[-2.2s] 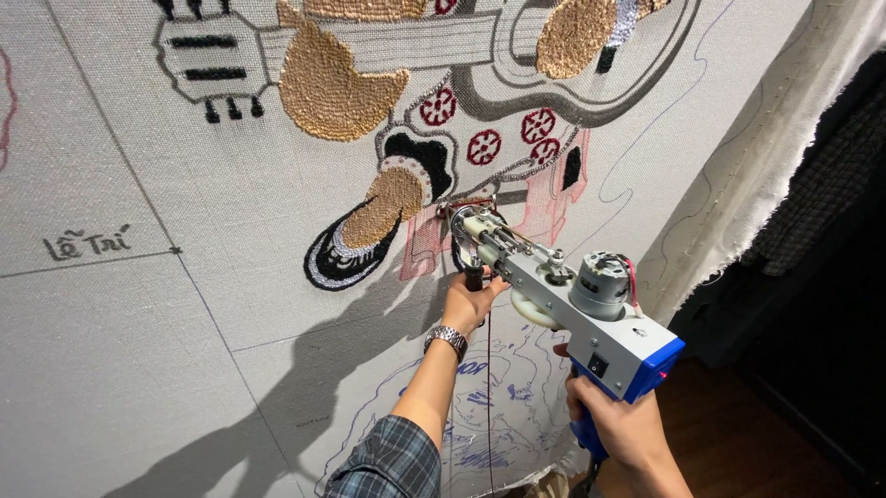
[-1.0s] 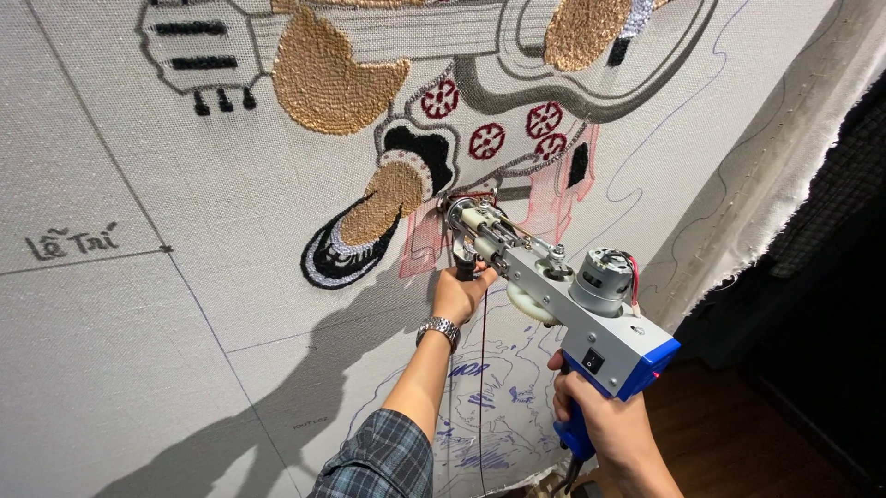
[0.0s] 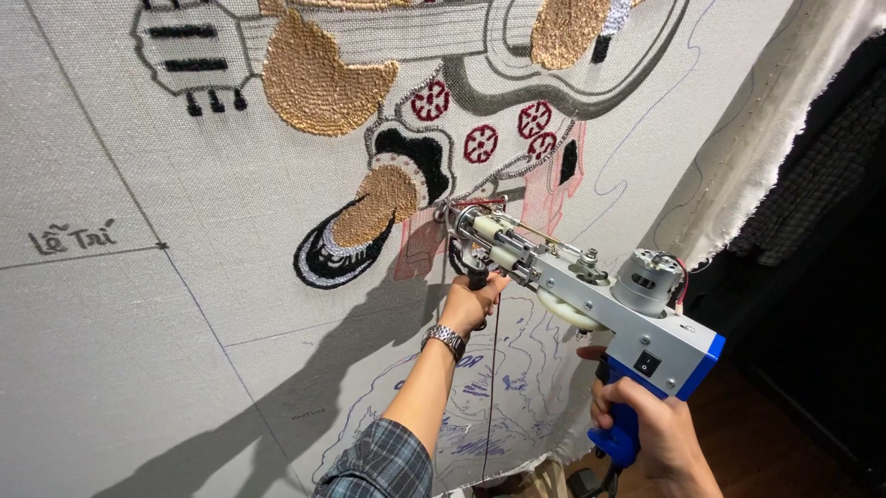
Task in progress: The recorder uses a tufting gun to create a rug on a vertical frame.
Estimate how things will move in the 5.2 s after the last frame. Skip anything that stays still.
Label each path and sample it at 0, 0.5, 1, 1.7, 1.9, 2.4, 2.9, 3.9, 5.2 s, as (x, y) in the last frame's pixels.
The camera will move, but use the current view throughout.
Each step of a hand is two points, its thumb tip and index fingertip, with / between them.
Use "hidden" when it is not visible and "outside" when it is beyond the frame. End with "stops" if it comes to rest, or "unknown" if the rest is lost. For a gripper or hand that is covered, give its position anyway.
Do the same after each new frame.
grey and blue tufting gun: (616, 318) (653, 326) (654, 331) (659, 331) (658, 332) (658, 330) (657, 337) (628, 327) (601, 308)
left hand: (506, 280)/(504, 285) (522, 275)/(519, 280) (511, 294)/(499, 286) (447, 209)/(447, 211) (447, 216)/(448, 218) (457, 218)/(448, 224) (448, 209)/(441, 211) (444, 232)/(437, 227) (471, 271)/(463, 260)
right hand: (608, 386)/(585, 359) (640, 396)/(611, 362) (641, 399)/(614, 369) (651, 402)/(634, 399) (649, 402)/(634, 403) (651, 402)/(624, 387) (650, 407)/(623, 376) (628, 400)/(614, 398) (596, 378)/(581, 361)

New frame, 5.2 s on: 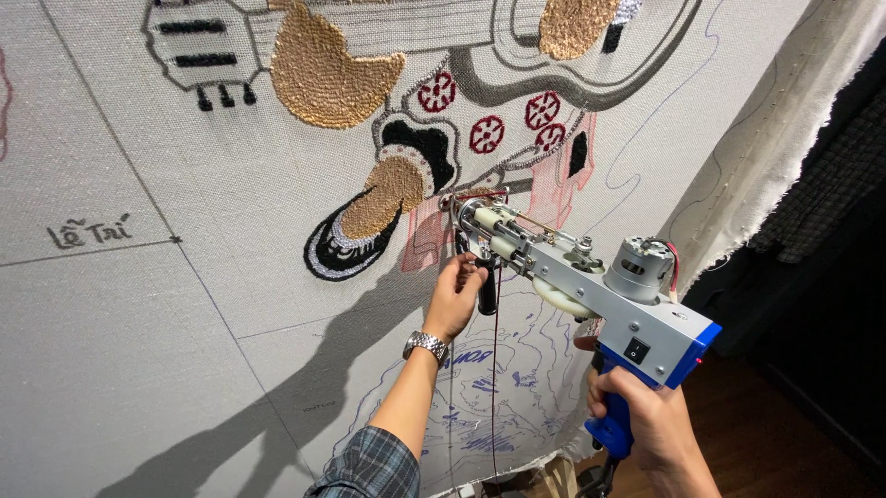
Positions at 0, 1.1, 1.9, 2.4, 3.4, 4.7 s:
grey and blue tufting gun: (609, 307) (576, 300) (581, 296) (643, 317) (714, 327) (690, 333)
left hand: (479, 269)/(471, 258) (477, 268)/(468, 261) (478, 264)/(468, 256) (520, 284)/(512, 279) (478, 218)/(480, 219) (516, 246)/(504, 245)
right hand: (603, 377)/(588, 360) (560, 359)/(552, 347) (566, 357)/(556, 345) (633, 389)/(609, 357) (699, 394)/(673, 374) (678, 397)/(650, 374)

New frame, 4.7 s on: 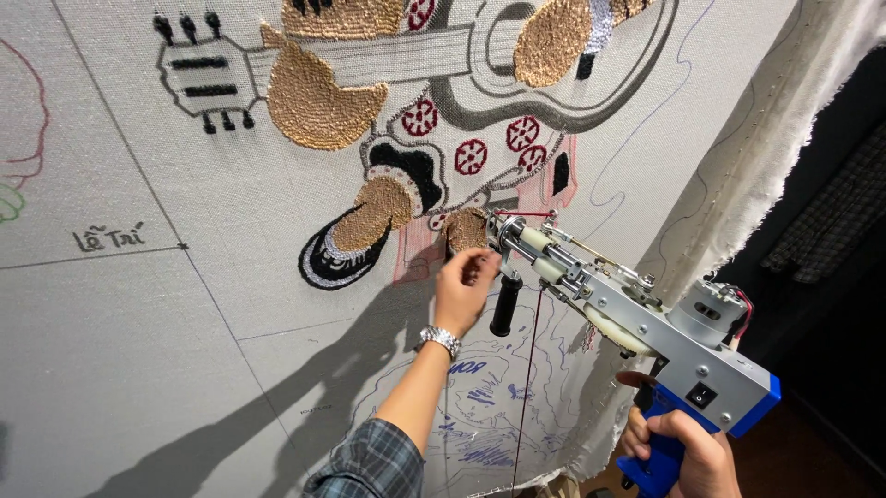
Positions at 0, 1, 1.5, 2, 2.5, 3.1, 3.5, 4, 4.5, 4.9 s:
grey and blue tufting gun: (667, 349) (639, 326) (629, 318) (575, 310) (573, 313) (565, 313) (572, 312) (607, 315) (661, 324) (649, 329)
left hand: (500, 261)/(490, 260) (521, 300)/(513, 305) (520, 300)/(514, 299) (501, 273)/(494, 271) (494, 272)/(483, 270) (490, 268)/(480, 269) (494, 267)/(484, 264) (511, 283)/(506, 278) (534, 289)/(528, 290) (531, 299)/(527, 300)
right hand: (653, 413)/(630, 390) (630, 401)/(602, 369) (621, 390)/(592, 362) (574, 369)/(563, 345) (557, 371)/(548, 357) (556, 367)/(548, 356) (558, 368)/(550, 353) (597, 384)/(582, 359) (649, 402)/(619, 367) (640, 403)/(612, 369)

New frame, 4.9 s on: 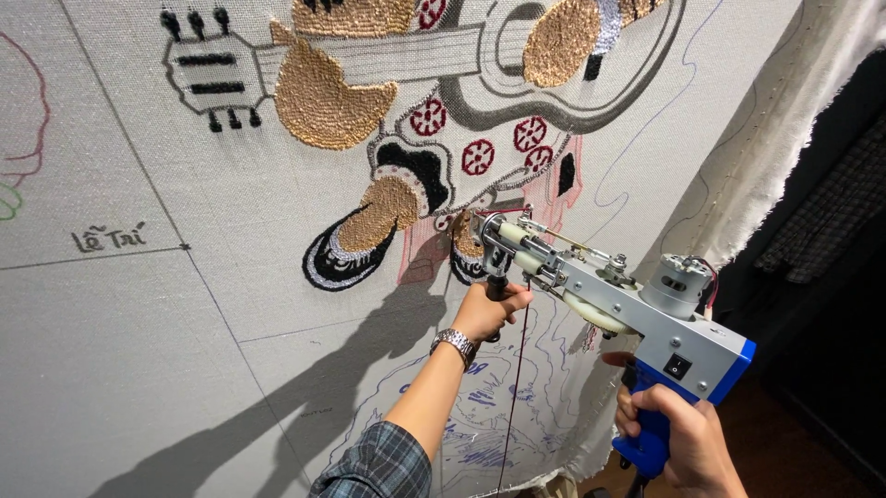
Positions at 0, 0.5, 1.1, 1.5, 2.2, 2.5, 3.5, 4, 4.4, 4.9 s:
grey and blue tufting gun: (645, 322) (639, 317) (632, 306) (605, 297) (577, 299) (570, 301) (579, 304) (650, 315) (690, 330) (694, 331)
left hand: (529, 295)/(526, 296) (524, 297)/(520, 298) (522, 292)/(519, 290) (518, 275)/(514, 272) (502, 265)/(497, 263) (498, 265)/(489, 263) (504, 267)/(496, 260) (532, 279)/(527, 284) (544, 277)/(536, 279) (463, 206)/(472, 206)
right hand: (638, 394)/(609, 362) (634, 388)/(621, 387) (624, 378)/(599, 352) (598, 361)/(582, 341) (568, 357)/(566, 339) (562, 356)/(558, 341) (571, 359)/(566, 343) (641, 384)/(619, 359) (684, 399)/(656, 370) (686, 402)/(654, 368)

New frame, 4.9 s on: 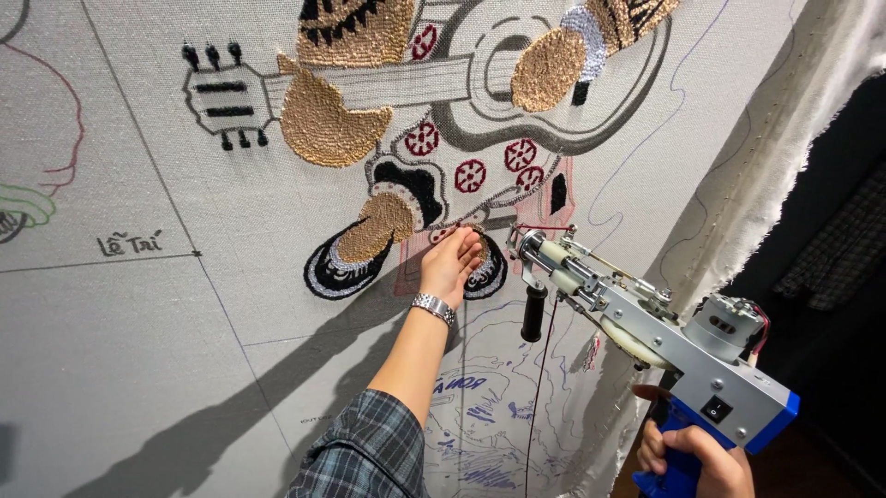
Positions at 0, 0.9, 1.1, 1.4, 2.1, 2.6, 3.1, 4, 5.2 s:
grey and blue tufting gun: (682, 360) (660, 350) (652, 349) (651, 346) (639, 336) (593, 321) (573, 325) (578, 321) (667, 349)
left hand: (461, 229)/(471, 229) (545, 304)/(543, 312) (540, 307)/(540, 314) (538, 310)/(533, 319) (538, 301)/(527, 308) (518, 278)/(512, 277) (506, 276)/(506, 280) (510, 275)/(508, 277) (551, 303)/(545, 305)
right hand: (672, 431)/(645, 396) (647, 415)/(621, 389) (642, 414)/(617, 389) (639, 412)/(615, 388) (628, 406)/(610, 387) (586, 380)/(574, 354) (564, 382)/(562, 371) (564, 373)/(560, 363) (652, 417)/(633, 383)

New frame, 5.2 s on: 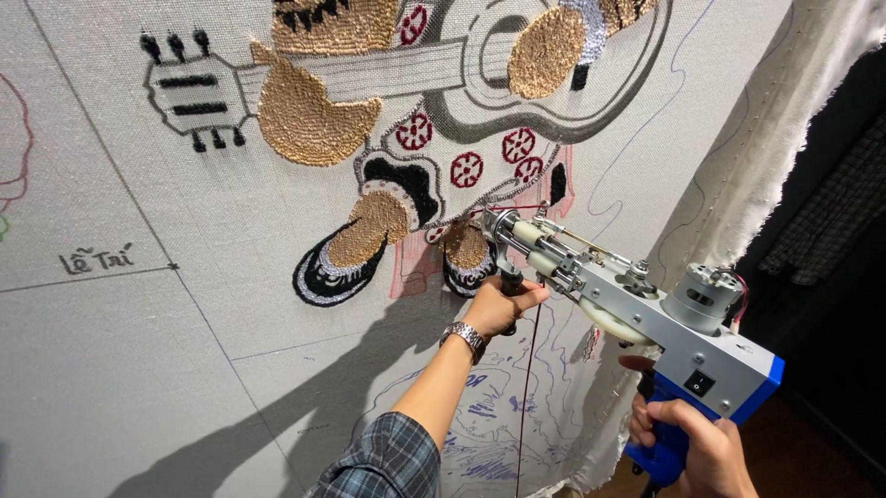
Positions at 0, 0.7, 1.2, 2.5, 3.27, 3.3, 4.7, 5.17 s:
grey and blue tufting gun: (664, 335) (651, 331) (625, 314) (586, 304) (662, 327) (664, 328) (696, 346) (689, 362)
left hand: (544, 293)/(538, 295) (543, 306)/(533, 305) (531, 291)/(525, 291) (510, 266)/(494, 261) (545, 293)/(536, 293) (546, 292)/(535, 293) (490, 245)/(474, 243) (456, 208)/(445, 214)
right hand: (654, 406)/(632, 371) (644, 404)/(623, 372) (615, 382)/(600, 356) (564, 359)/(559, 351) (650, 394)/(628, 380) (650, 396)/(623, 374) (686, 409)/(666, 386) (691, 424)/(653, 397)

